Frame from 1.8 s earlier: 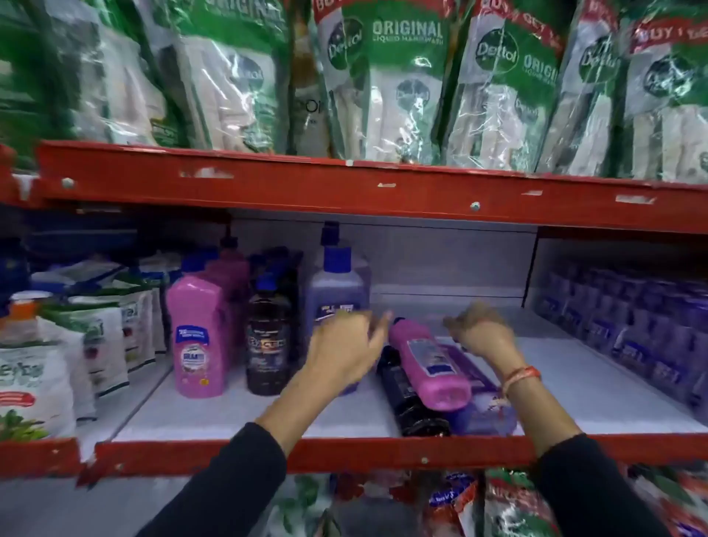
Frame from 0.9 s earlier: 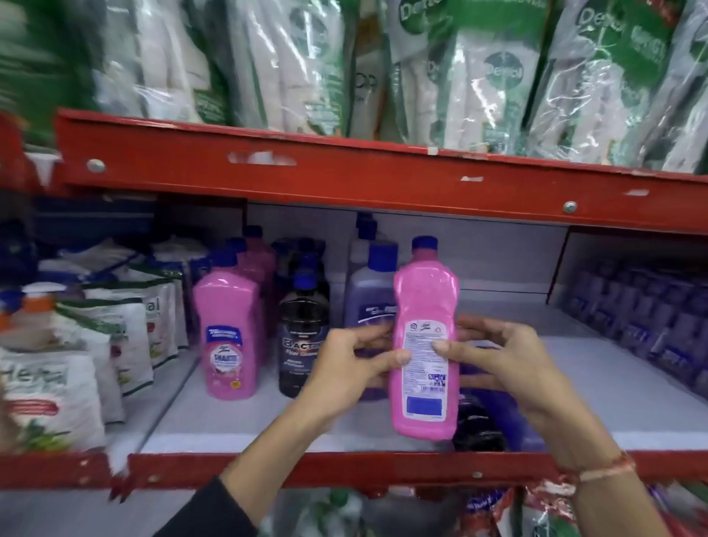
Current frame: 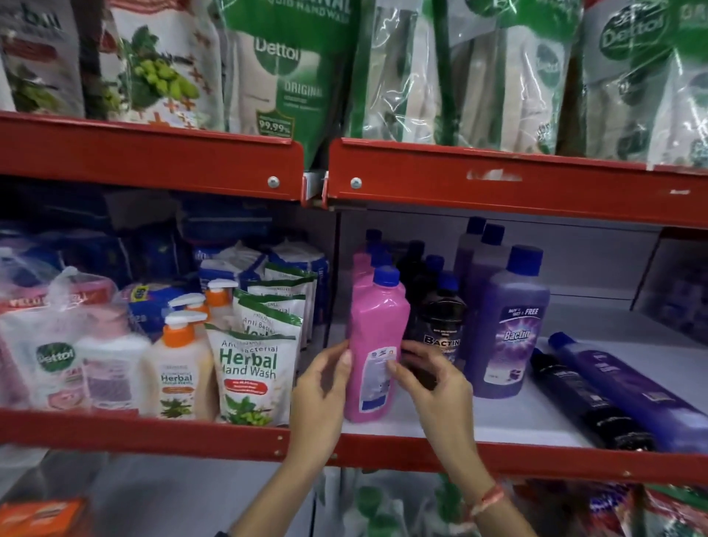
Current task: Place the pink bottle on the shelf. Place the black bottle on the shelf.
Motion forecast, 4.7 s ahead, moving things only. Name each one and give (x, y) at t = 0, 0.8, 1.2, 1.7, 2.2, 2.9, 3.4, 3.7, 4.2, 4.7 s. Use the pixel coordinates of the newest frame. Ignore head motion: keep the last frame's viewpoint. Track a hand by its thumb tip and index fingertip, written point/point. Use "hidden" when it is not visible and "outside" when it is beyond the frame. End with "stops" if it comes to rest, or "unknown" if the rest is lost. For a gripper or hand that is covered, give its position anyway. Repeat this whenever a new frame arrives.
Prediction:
black Bactin cleaner bottle: (586, 403) (586, 403) (586, 403) (596, 401) (604, 372) (474, 358) (463, 361) (455, 356) stops
left hand: (350, 356)/(355, 340) (368, 381)/(347, 329) (394, 363)/(387, 333) (624, 392)/(575, 400) (603, 402)/(569, 347) (473, 389)/(451, 339) (468, 391)/(441, 336) (441, 397)/(438, 328) (498, 393)/(498, 360) (645, 383)/(614, 377)
right hand: (388, 367)/(397, 347) (376, 388)/(385, 331) (434, 368)/(430, 343) (601, 373)/(586, 370) (607, 366)/(602, 334) (489, 366)/(495, 325) (466, 406)/(459, 356) (469, 387)/(470, 339) (541, 376)/(529, 354) (637, 368)/(629, 388)

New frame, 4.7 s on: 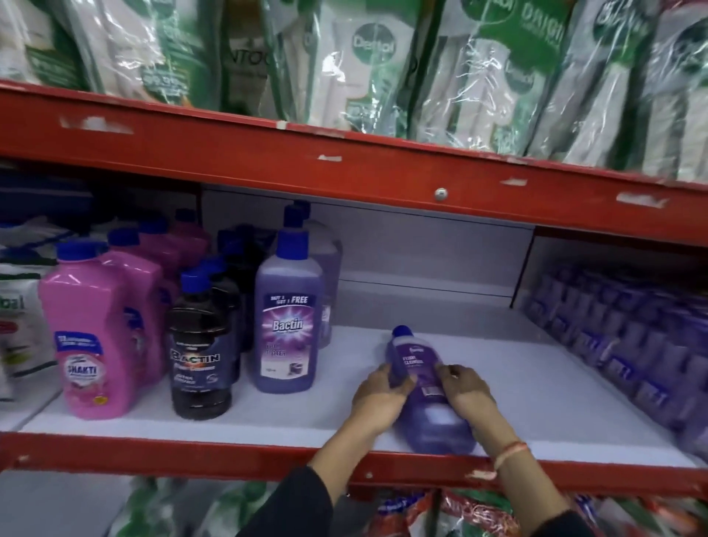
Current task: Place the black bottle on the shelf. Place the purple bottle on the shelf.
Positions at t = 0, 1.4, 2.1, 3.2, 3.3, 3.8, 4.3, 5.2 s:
pink Shakti cleaner bottle: (88, 334) (88, 334) (88, 334) (56, 345) (53, 348) (61, 349) stops
black Bactin cleaner bottle: (199, 350) (199, 350) (199, 350) (199, 350) (199, 350) (199, 350) (159, 365) (167, 372)
purple Bactin cleaner bottle: (426, 392) (308, 351) (300, 340) (294, 341) stops
left hand: (423, 378)/(411, 373) (288, 381)/(275, 334) (284, 387)/(254, 326) outside outside (53, 408)/(101, 355) (40, 402)/(116, 334) (233, 353)/(250, 323)
right hand: (439, 363)/(438, 384) (289, 402)/(303, 360) (316, 381)/(342, 321) (39, 374)/(79, 320) (40, 379)/(80, 323) (155, 365)/(196, 318) unknown

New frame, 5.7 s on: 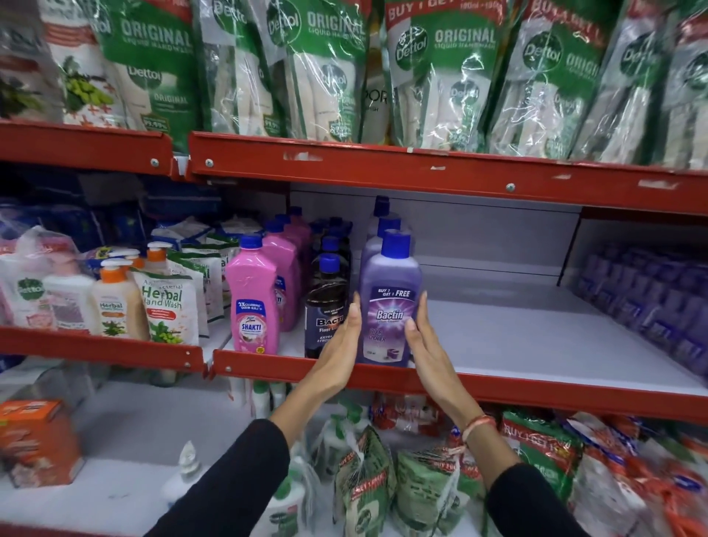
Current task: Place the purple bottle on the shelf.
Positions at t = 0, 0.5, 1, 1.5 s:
left hand: (362, 304)/(365, 286) (297, 320)/(304, 308) (274, 306)/(294, 305) (280, 308)/(299, 307)
right hand: (407, 318)/(423, 288) (328, 311)/(349, 290) (335, 309)/(347, 289) (321, 315)/(344, 295)

